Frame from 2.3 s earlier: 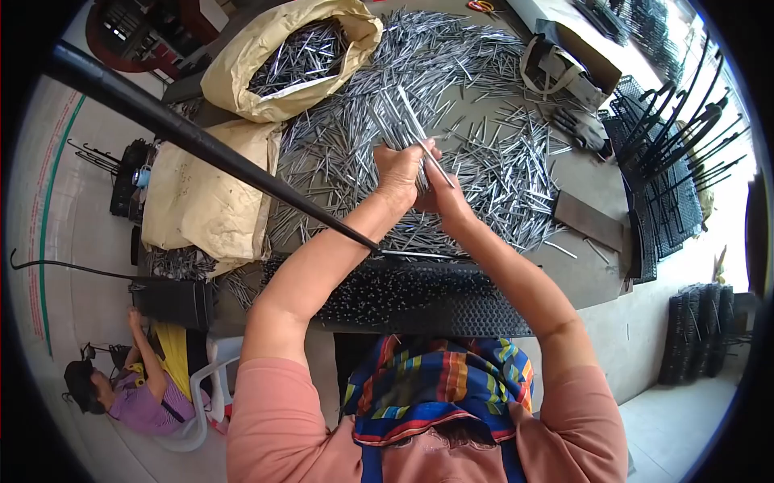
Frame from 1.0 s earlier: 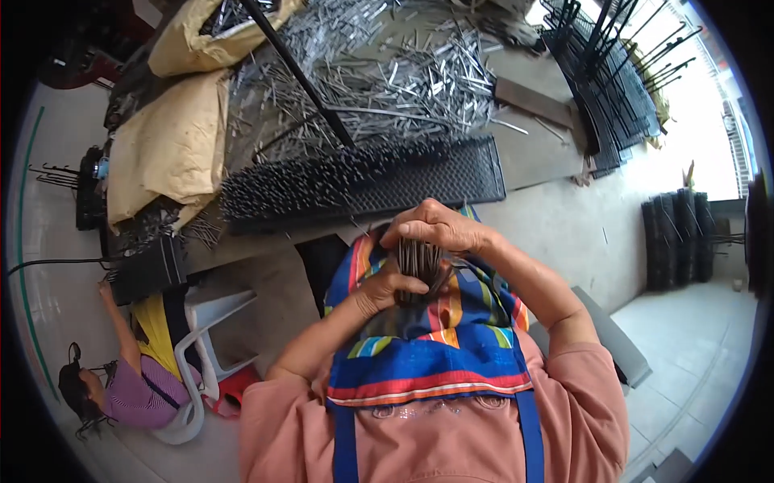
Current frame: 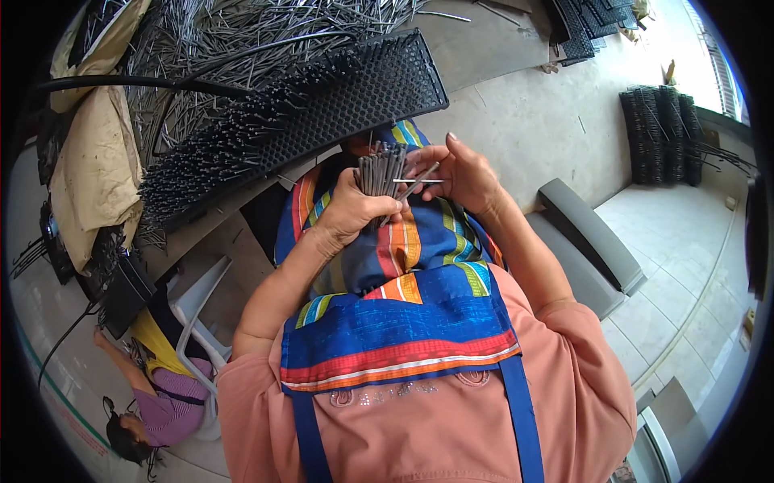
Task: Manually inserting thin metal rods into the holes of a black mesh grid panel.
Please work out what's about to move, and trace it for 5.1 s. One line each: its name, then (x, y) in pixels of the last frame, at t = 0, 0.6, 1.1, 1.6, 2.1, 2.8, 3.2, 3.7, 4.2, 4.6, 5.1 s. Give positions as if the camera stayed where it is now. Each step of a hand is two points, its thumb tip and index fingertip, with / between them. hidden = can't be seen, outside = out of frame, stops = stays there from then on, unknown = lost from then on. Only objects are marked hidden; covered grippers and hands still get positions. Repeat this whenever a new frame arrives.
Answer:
bundle of thin metal rods: (382, 178) (353, 180) (372, 144) (377, 135) (371, 128) (372, 129) (370, 131) (370, 129) stops
thin metal rod: (420, 180) (428, 136) (417, 136) (411, 42) hidden hidden hidden hidden hidden hidden hidden
thin metal rod: hidden hidden hidden hidden hidden (398, 116) (396, 117) (407, 135) (414, 34) hidden hidden
left hand: (402, 212)/(408, 191) (377, 196)/(379, 172) (392, 155)/(388, 139) (398, 146)/(398, 139) (396, 140)/(395, 133) (398, 142)/(396, 131) (395, 143)/(395, 136) (394, 130)/(391, 124) stops
right hand: (439, 138)/(410, 161) (437, 111)/(433, 110) (422, 114)/(422, 122) (417, 45)/(414, 37) (403, 45)/(403, 36) (392, 34)/(383, 30) (406, 43)/(393, 34) (404, 98)/(406, 101) (419, 25)/(423, 21) (418, 23)/(418, 14) (417, 22)/(415, 7)

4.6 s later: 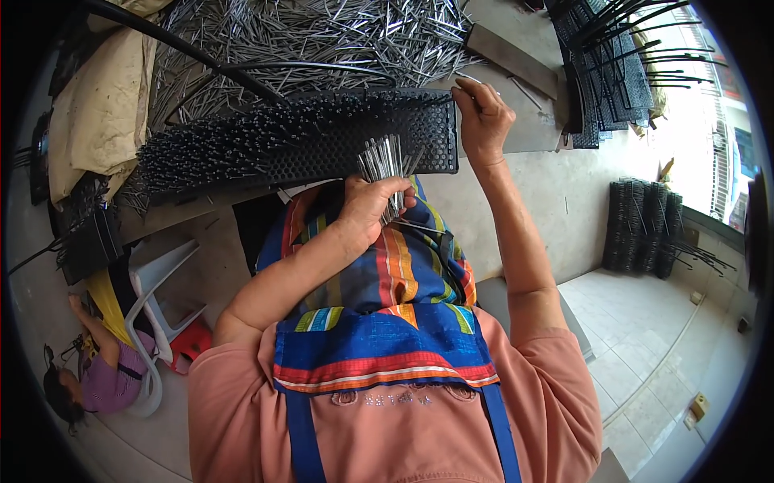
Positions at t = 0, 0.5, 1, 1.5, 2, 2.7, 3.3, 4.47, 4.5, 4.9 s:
thin metal rod: hidden (419, 169) (416, 165) (417, 179) (453, 106) hidden hidden hidden hidden hidden
right hand: (458, 88)/(461, 80) (457, 86)/(460, 72) (442, 103)/(439, 81) (422, 166)/(425, 168) (460, 104)/(466, 103) (459, 102)/(463, 97) (431, 97)/(434, 96) (424, 93)/(426, 86) (424, 94)/(425, 86) (405, 147)/(406, 148)

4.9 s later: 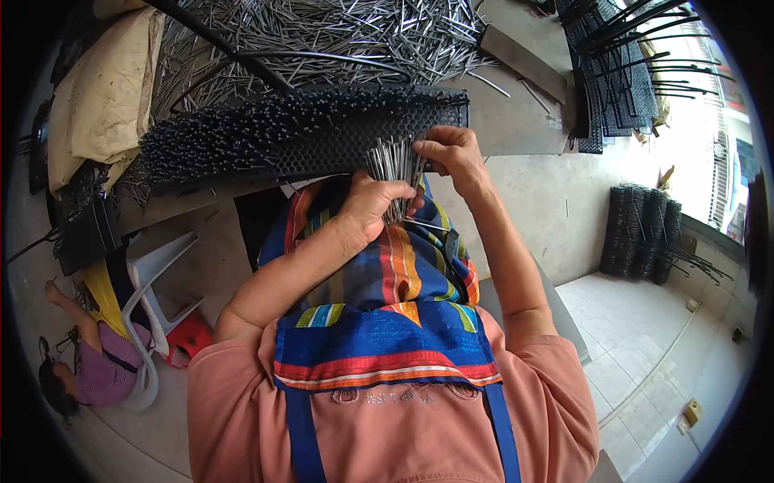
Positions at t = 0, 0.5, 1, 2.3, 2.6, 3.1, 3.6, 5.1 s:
right hand: (418, 145)/(418, 147) (453, 99)/(458, 95) (439, 105)/(442, 97) (467, 107)/(465, 101) (459, 113)/(461, 106) (455, 105)/(458, 98) (437, 138)/(443, 141) (467, 109)/(471, 106)

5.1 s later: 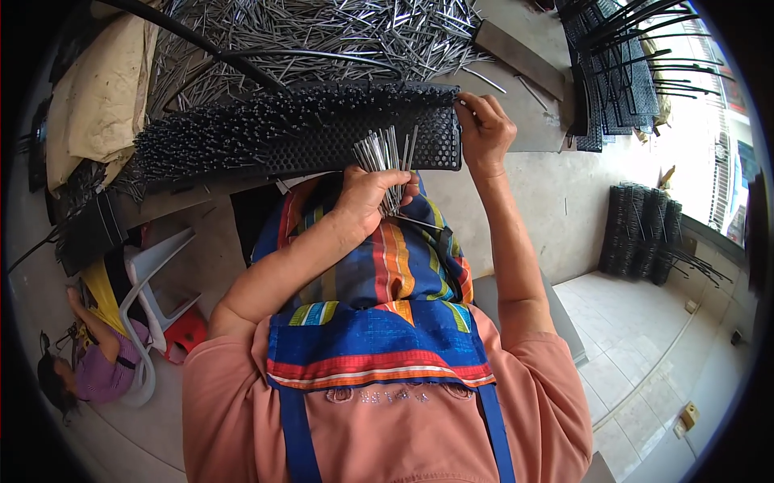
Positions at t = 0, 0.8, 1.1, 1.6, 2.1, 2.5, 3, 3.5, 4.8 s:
right hand: (458, 104)/(462, 101) (424, 108)/(426, 101) (421, 105)/(422, 97) (413, 139)/(417, 143) (443, 102)/(446, 98) (437, 105)/(441, 97) (425, 139)/(428, 136) (465, 106)/(466, 102) (469, 127)/(465, 126)

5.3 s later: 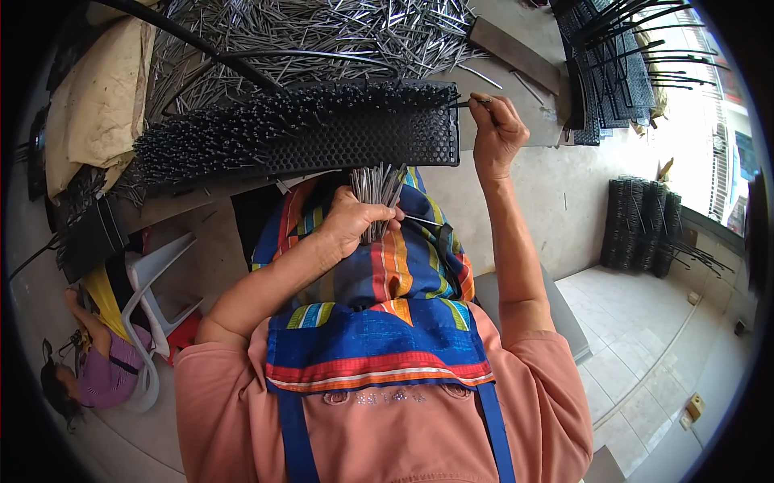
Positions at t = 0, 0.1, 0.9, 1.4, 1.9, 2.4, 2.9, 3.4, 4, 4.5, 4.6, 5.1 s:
bundle of thin metal rods: (376, 196) (376, 193) (369, 178) (372, 173) (372, 169) (375, 173) (368, 170) (364, 166) (361, 189) (351, 190) (349, 190) (337, 175)
thin metal rod: hidden hidden hidden hidden (398, 156) (408, 176) hidden hidden hidden hidden hidden hidden
left hand: (392, 210)/(396, 200) (393, 208)/(396, 198) (384, 190)/(386, 176) (389, 187)/(391, 175) (391, 182)/(393, 170) (398, 184)/(400, 169) (385, 181)/(387, 173) (385, 177)/(387, 164) (375, 194)/(380, 186) (371, 202)/(374, 192) (369, 201)/(372, 191) (358, 182)/(360, 173)
right hand: (476, 101)/(477, 96) (476, 102)/(476, 96) (463, 105)/(467, 103) (462, 105)/(467, 104) (460, 105)/(463, 98) (408, 158)/(412, 163) (423, 107)/(423, 100) (413, 113)/(416, 107) (451, 106)/(455, 104) (440, 103)/(445, 99) (439, 104)/(444, 100) (429, 113)/(434, 109)

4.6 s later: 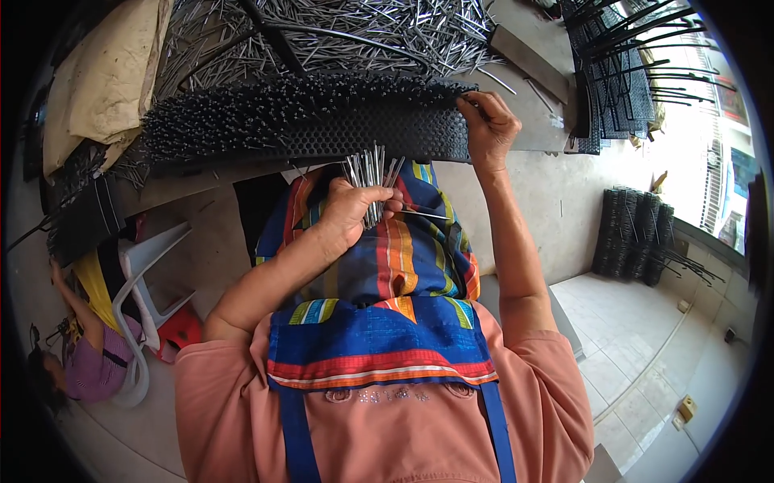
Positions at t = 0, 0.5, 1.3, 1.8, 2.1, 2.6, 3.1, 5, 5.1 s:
bundle of thin metal rods: (369, 180) (359, 164) (343, 170) (343, 169) (344, 165) (352, 162) (347, 172) (353, 164) (354, 163)
thin metal rod: hidden hidden hidden hidden (362, 149) (379, 158) hidden hidden hidden
left hand: (389, 191)/(392, 182) (380, 171)/(383, 163) (364, 176)/(365, 166) (364, 175)/(363, 165) (364, 172)/(363, 162) (374, 169)/(378, 157) (369, 178)/(371, 169) (372, 167)/(379, 159) (373, 165)/(379, 157)
right hand: (462, 102)/(468, 98) (453, 110)/(457, 106) (394, 97)/(396, 91) (385, 100)/(387, 94) (384, 96)/(384, 90) (377, 146)/(381, 148) (410, 101)/(411, 97) (401, 100)/(400, 90) (396, 103)/(395, 93)

